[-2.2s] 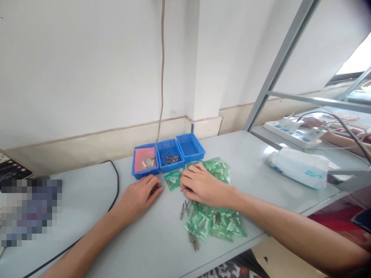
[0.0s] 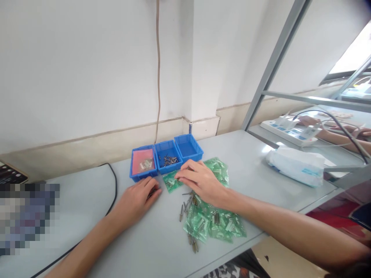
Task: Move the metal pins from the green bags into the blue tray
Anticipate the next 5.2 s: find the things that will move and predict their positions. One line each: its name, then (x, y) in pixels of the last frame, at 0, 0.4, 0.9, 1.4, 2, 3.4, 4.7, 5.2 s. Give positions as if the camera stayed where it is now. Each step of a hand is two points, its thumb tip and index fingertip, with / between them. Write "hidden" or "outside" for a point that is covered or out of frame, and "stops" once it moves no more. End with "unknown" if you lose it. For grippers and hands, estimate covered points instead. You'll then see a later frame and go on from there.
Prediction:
metal pin: hidden hidden (180, 180) (177, 177) (179, 174) stops
right hand: (182, 177)/(176, 179) (182, 175)/(178, 176) (182, 177)/(184, 181) (179, 175)/(180, 179) (180, 176)/(181, 176) (181, 172)/(181, 177) (181, 172)/(181, 178) (181, 171)/(182, 175)

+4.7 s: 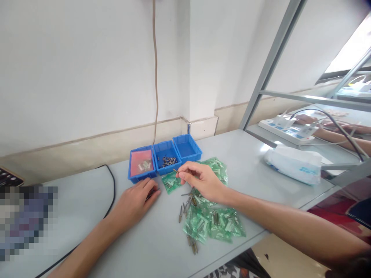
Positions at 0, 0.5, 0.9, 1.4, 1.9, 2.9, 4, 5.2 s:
metal pin: (177, 175) (178, 173) (179, 176) (179, 176) (185, 159) (184, 159) (181, 165) (174, 160)
right hand: (180, 173)/(180, 178) (180, 172)/(180, 175) (178, 177)/(180, 175) (179, 177)/(182, 175) (187, 160)/(185, 164) (184, 164)/(188, 162) (185, 167)/(185, 173) (184, 167)/(175, 162)

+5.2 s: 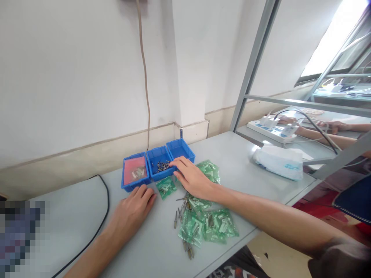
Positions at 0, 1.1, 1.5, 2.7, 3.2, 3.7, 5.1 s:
left hand: (154, 196)/(150, 199) (154, 199)/(153, 197) (155, 198)/(157, 189) (149, 202)/(164, 190) (154, 199)/(162, 185) (156, 199)/(161, 189) (153, 198)/(144, 202)
right hand: (177, 172)/(169, 167) (173, 189)/(172, 187) (172, 186)/(171, 184) (173, 183)/(167, 185) (175, 171)/(171, 168) (179, 158)/(175, 164) (174, 173)/(173, 175)

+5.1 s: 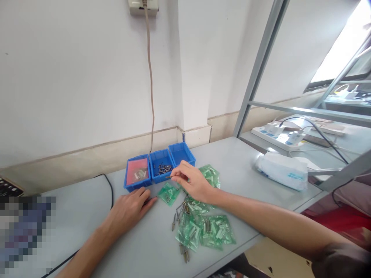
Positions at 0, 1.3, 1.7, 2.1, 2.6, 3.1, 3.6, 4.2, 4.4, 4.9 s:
metal pin: (171, 178) (169, 170) (170, 170) (169, 171) (170, 169) (174, 166) (170, 178) (175, 169) stops
right hand: (174, 177)/(172, 178) (171, 171)/(173, 173) (172, 169)/(171, 173) (173, 169)/(172, 173) (175, 170)/(172, 172) (176, 164)/(176, 170) (175, 178)/(174, 179) (177, 171)/(179, 174) (177, 173)/(179, 175) (176, 169)/(177, 171)

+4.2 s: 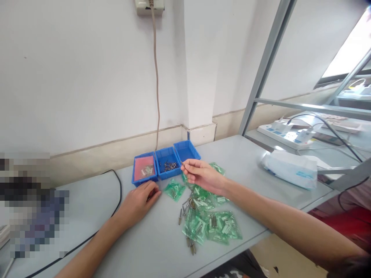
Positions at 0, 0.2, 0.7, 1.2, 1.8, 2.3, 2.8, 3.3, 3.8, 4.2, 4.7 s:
right hand: (184, 167)/(185, 170) (184, 169)/(185, 171) (183, 166)/(183, 168) (182, 172)/(182, 171) (181, 172)/(182, 170) (184, 166)/(185, 167) (187, 165)/(181, 169) (184, 186)/(184, 187) (186, 187)/(185, 185) (186, 186)/(189, 187) (186, 162)/(185, 165)

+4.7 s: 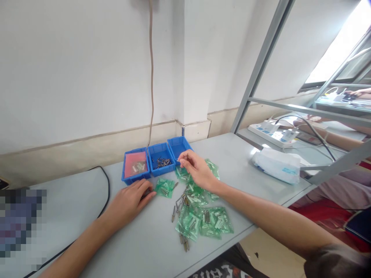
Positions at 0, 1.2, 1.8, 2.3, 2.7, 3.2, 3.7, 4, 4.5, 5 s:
metal pin: (179, 160) (175, 167) (171, 171) (172, 170) (178, 158) (176, 161) (174, 164) (173, 167) (174, 164) (177, 158)
right hand: (181, 159)/(180, 161) (179, 163)/(177, 169) (173, 173)/(174, 174) (174, 172)/(175, 172) (181, 160)/(178, 164) (178, 162)/(177, 165) (175, 167)/(177, 166) (175, 169)/(176, 168) (177, 163)/(176, 170) (180, 161)/(179, 166)

